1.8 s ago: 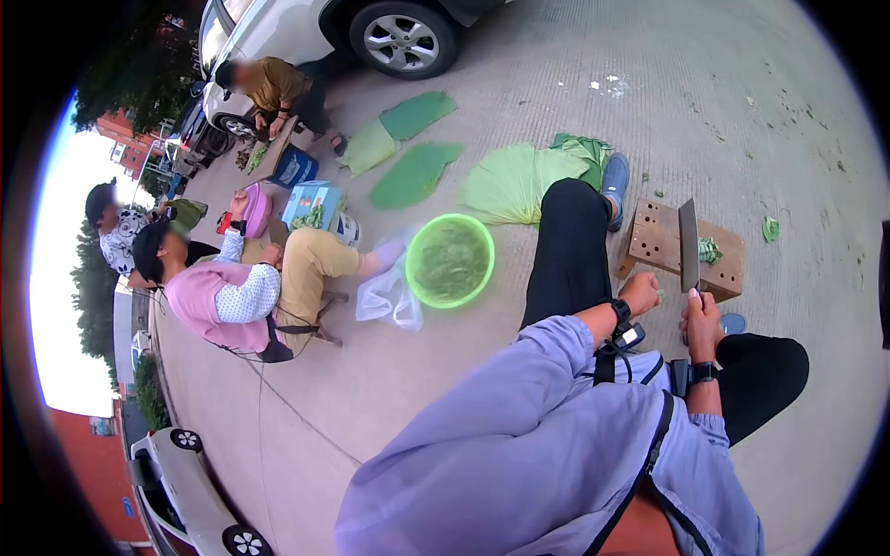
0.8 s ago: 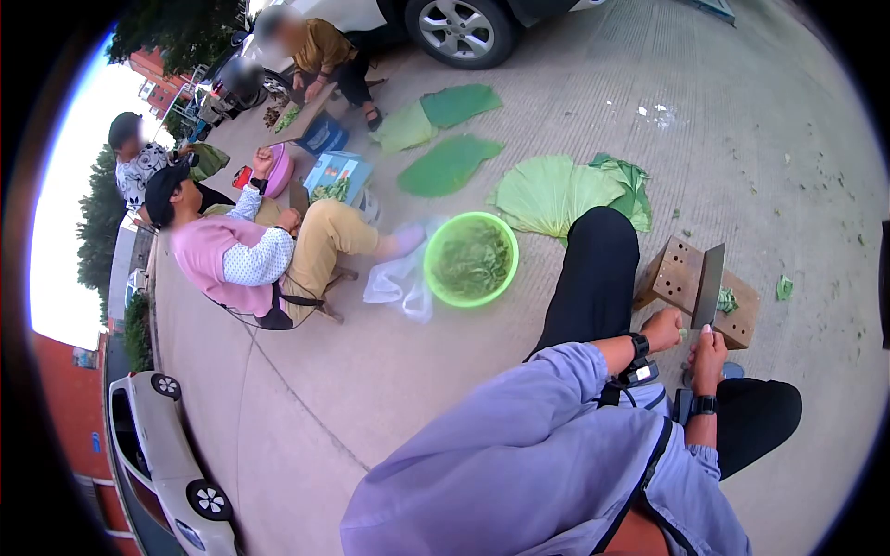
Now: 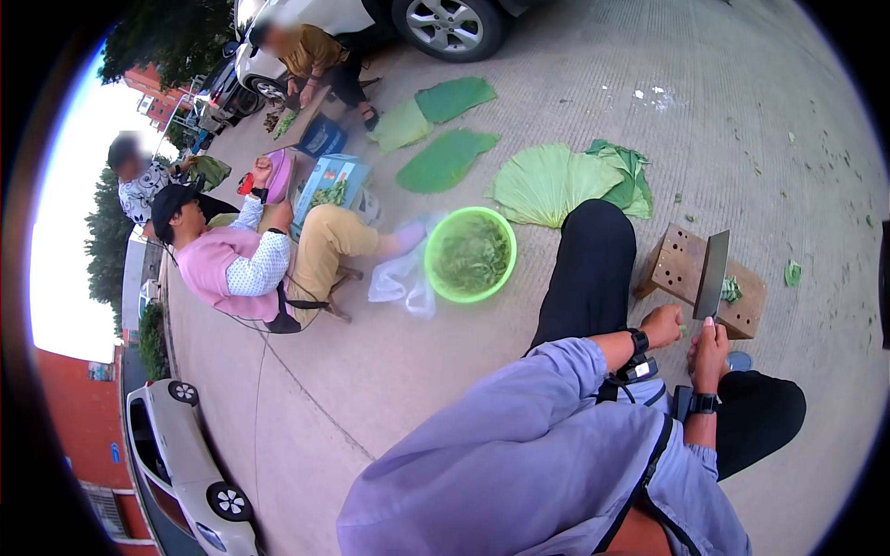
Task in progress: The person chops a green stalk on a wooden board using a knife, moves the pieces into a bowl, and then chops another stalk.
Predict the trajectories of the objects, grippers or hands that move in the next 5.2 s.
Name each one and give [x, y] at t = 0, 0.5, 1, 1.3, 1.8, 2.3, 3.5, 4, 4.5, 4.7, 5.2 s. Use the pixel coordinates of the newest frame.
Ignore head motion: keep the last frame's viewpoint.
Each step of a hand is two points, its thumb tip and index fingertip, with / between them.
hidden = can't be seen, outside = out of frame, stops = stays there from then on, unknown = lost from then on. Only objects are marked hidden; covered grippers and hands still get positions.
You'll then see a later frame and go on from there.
rolled green leaf stalk: [683, 329] [682, 329] [682, 329] [682, 329] [681, 331] [681, 331] [682, 319] [707, 308] [708, 315] [699, 320] [693, 304]
left hand: [679, 332]/[675, 322] [679, 334]/[676, 321] [678, 334]/[675, 321] [678, 334]/[675, 322] [676, 336]/[675, 323] [675, 336]/[675, 323] [681, 323]/[679, 311] [700, 314]/[718, 285] [697, 318]/[721, 296] [691, 323]/[709, 308] [693, 306]/[696, 293]

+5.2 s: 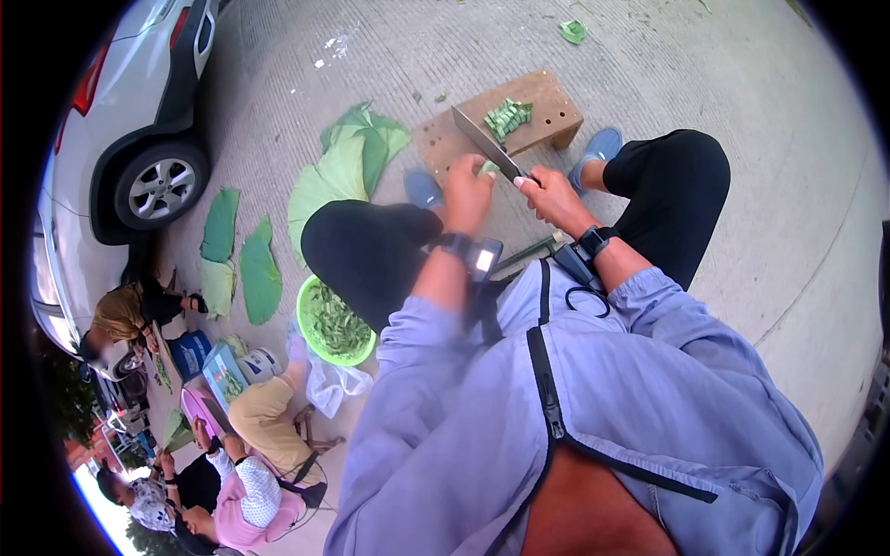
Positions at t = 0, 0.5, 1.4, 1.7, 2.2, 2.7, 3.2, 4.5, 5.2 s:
steel cleaver with dark handle: [488, 145] [496, 139] [502, 137] [501, 139] [500, 139] [500, 142] [496, 128] [487, 110] [485, 111]
rolled green leaf stalk: [488, 168] [480, 145] [483, 139] [481, 139] [480, 140] [478, 134] [490, 139] stops
left hand: [490, 170]/[481, 158] [482, 147]/[475, 136] [474, 138]/[477, 134] [477, 136]/[475, 132] [472, 135]/[477, 133] [472, 136]/[477, 135] [475, 142]/[478, 139] [484, 144]/[482, 134] [486, 147]/[482, 136]
right hand: [518, 176]/[529, 188] [526, 172]/[536, 184] [533, 172]/[543, 179] [534, 174]/[547, 184] [534, 175]/[549, 185] [535, 177]/[547, 186] [534, 164]/[543, 180] [523, 148]/[529, 165] [521, 147]/[530, 168]

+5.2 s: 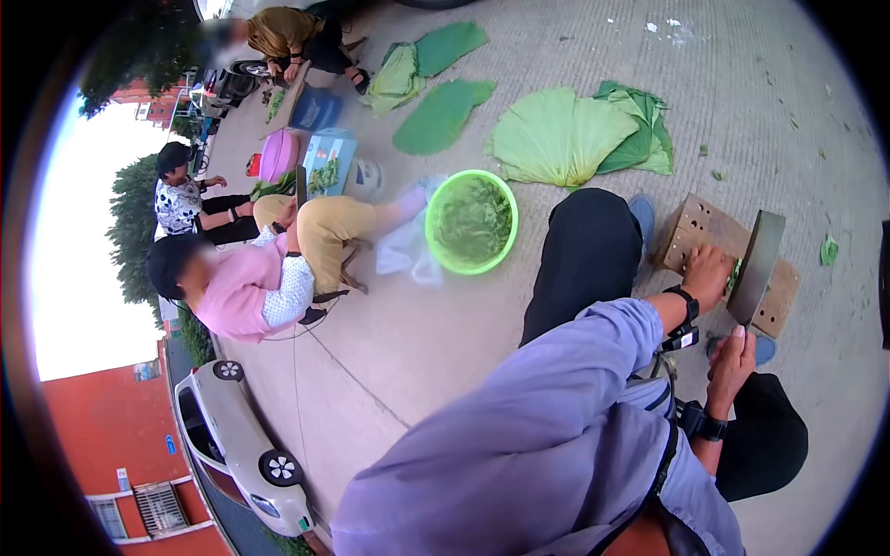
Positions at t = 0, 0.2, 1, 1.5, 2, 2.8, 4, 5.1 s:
steel cleaver with dark handle: [755, 271] [757, 271] [747, 273] [741, 289] [738, 300] [730, 308] [735, 313] [736, 293]
right hand: [743, 324]/[729, 340] [742, 325]/[730, 338] [733, 329]/[725, 338] [727, 343]/[722, 348] [725, 353]/[722, 357] [719, 353]/[717, 362] [722, 359]/[717, 367] [725, 339]/[721, 351]

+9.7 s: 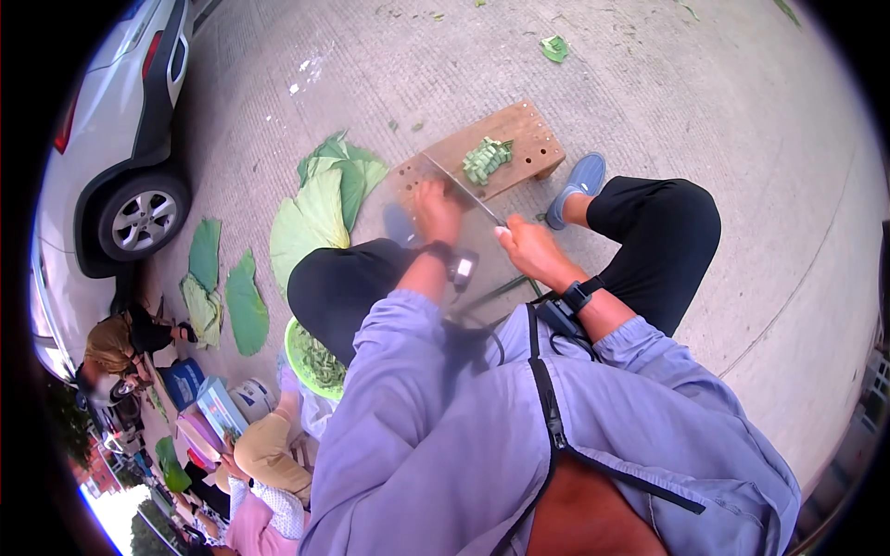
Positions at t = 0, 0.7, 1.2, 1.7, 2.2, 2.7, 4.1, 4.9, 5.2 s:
right hand: [501, 227]/[512, 229] [503, 224]/[514, 227] [506, 227]/[522, 231] [508, 232]/[520, 234] [507, 226]/[517, 227] [513, 227]/[525, 232] [515, 241]/[529, 246] [510, 236]/[523, 241] [507, 235]/[519, 239]

